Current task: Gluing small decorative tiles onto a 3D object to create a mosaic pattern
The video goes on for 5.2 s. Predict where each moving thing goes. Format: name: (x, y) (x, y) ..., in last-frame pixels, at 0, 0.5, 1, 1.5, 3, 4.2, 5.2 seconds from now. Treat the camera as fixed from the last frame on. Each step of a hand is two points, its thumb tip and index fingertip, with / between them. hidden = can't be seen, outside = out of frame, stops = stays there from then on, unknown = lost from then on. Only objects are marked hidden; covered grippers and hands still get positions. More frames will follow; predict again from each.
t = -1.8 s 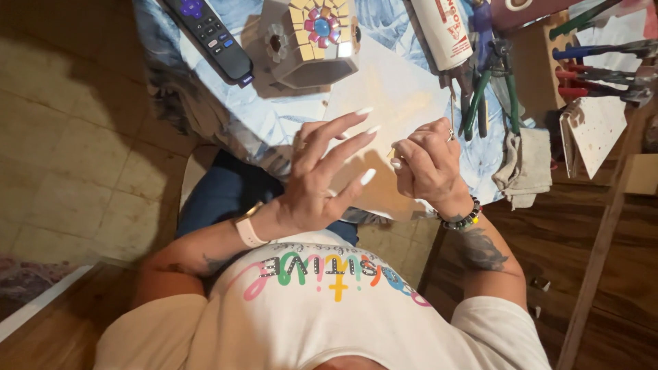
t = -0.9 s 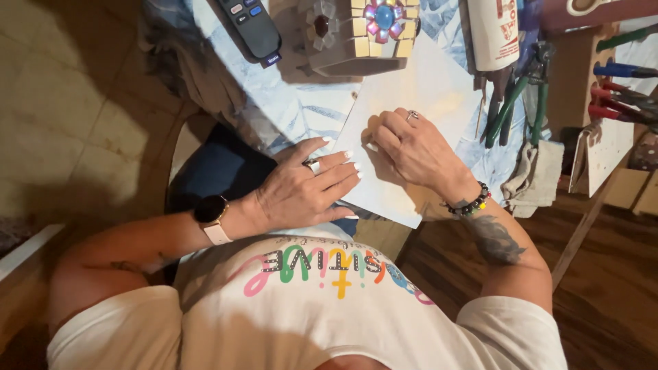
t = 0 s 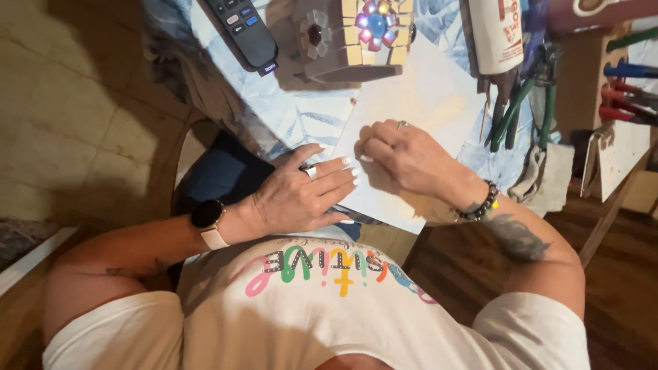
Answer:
white sandpaper sheet: (403, 123) (402, 129) (404, 130) (407, 126) (434, 154) (467, 165) (465, 164)
small yellow mosaic tile: hidden hidden hidden hidden (442, 179) (476, 202) (514, 211)
left hand: (352, 217)/(353, 183) (352, 216)/(354, 184) (350, 212)/(354, 185) (352, 212)/(354, 185) (372, 224)/(382, 200) (418, 222)/(460, 207) (421, 226)/(458, 213)
right hand: (370, 157)/(371, 152) (392, 136)/(387, 122) (416, 105)/(408, 97) (380, 153)/(372, 150) (444, 192)/(441, 175) (480, 214)/(470, 195) (524, 224)/(501, 199)

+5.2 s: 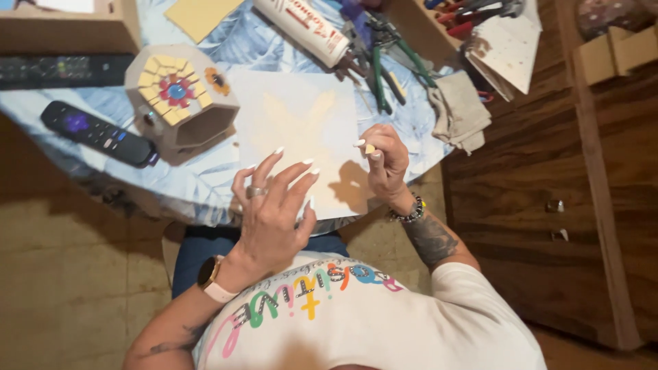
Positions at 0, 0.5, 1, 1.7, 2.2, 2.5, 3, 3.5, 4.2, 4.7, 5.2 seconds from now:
small yellow mosaic tile: (369, 149) (350, 148) hidden hidden hidden hidden hidden (325, 175) (337, 172) (388, 160) (359, 177)
left hand: (306, 203)/(316, 177) (294, 210)/(304, 186) (258, 226)/(257, 205) (259, 230)/(252, 208) (259, 231)/(250, 210) (262, 232)/(252, 210) (263, 235)/(251, 207) (294, 210)/(284, 170) (327, 214)/(326, 168) (244, 239)/(240, 251) (281, 233)/(271, 243)
right hand: (377, 154)/(359, 147) (354, 151)/(346, 148) (269, 166)/(275, 161) (268, 187)/(272, 182) (252, 162)/(252, 164) (271, 106)/(273, 114) (278, 103)/(281, 100) (325, 183)/(324, 171) (338, 181)/(334, 168) (390, 160)/(382, 168) (363, 177)/(355, 183)

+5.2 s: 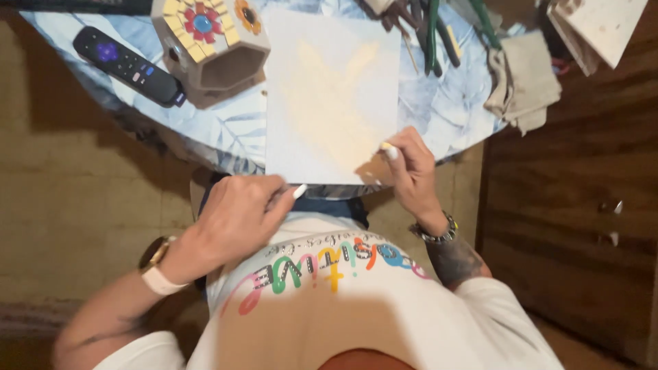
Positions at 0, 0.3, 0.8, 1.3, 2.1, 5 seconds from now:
white sandpaper sheet: (332, 101) (332, 101) (332, 101) (336, 100) (344, 125) hidden
small yellow mosaic tile: (386, 146) (363, 145) (360, 146) (415, 145) (461, 147) (349, 22)
left hand: (294, 193)/(284, 202) (334, 169)/(344, 144) (331, 173)/(337, 151) (263, 170)/(269, 173) (289, 185)/(299, 180) unknown
right hand: (390, 146)/(380, 151) (370, 145)/(357, 150) (370, 143)/(356, 149) (423, 139)/(409, 146) (475, 143)/(457, 150) (354, 21)/(350, 28)

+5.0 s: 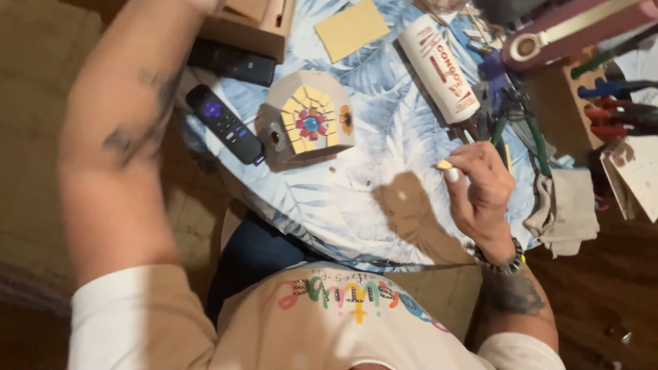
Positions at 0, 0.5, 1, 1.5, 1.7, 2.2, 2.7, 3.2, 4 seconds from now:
small yellow mosaic tile: (443, 164) (333, 163) (319, 152) stops
right hand: (450, 170)/(440, 166) (343, 161)/(337, 148) (329, 152)/(318, 138) (321, 150)/(313, 136) (325, 148)/(313, 133) (320, 156)/(323, 139) (318, 153)/(326, 142) stops

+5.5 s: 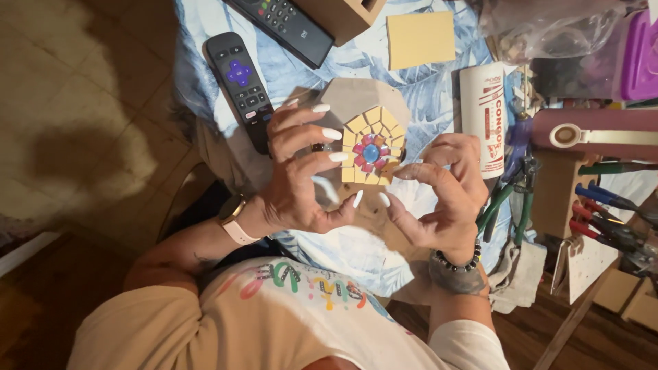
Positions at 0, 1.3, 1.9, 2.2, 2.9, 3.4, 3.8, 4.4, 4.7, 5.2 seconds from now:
small yellow mosaic tile: (386, 178) (371, 181) (376, 186) (377, 185) (373, 182) (371, 179) (386, 179) (351, 186) stops
left hand: (355, 197)/(339, 155) (339, 193)/(330, 159) (338, 194)/(330, 163) (336, 194)/(328, 165) (340, 209)/(341, 185) (353, 213)/(336, 170) (352, 210)/(335, 182) (298, 228)/(278, 195) (286, 225)/(270, 193) (286, 220)/(274, 187)
right hand: (385, 188)/(402, 172) (362, 185)/(386, 174) (370, 189)/(391, 177) (379, 188)/(389, 176) (384, 190)/(379, 176) (380, 189)/(371, 177) (403, 193)/(401, 176) (344, 197)/(356, 190) (345, 186)/(355, 198) (342, 184)/(353, 196)

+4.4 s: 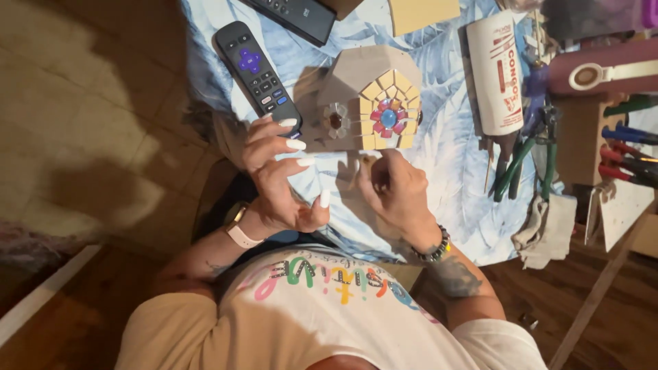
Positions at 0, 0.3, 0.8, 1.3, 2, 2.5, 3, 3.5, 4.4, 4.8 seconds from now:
small yellow mosaic tile: (370, 158) (370, 159) (369, 159) (368, 160) (393, 149) (402, 143) (404, 144) (392, 145) stops
left hand: (328, 200)/(305, 171) (316, 199)/(297, 170) (315, 195)/(300, 165) (324, 195)/(309, 166) (352, 187)/(336, 156) (356, 181)/(342, 150) (364, 180)/(351, 153) (361, 179)/(347, 149) stops
right hand: (364, 170)/(375, 162) (364, 160)/(375, 170) (361, 159)/(373, 169) (366, 166)/(375, 166) (391, 162)/(410, 148) (398, 155)/(409, 142) (400, 150)/(413, 145) (396, 146)/(404, 142) stops

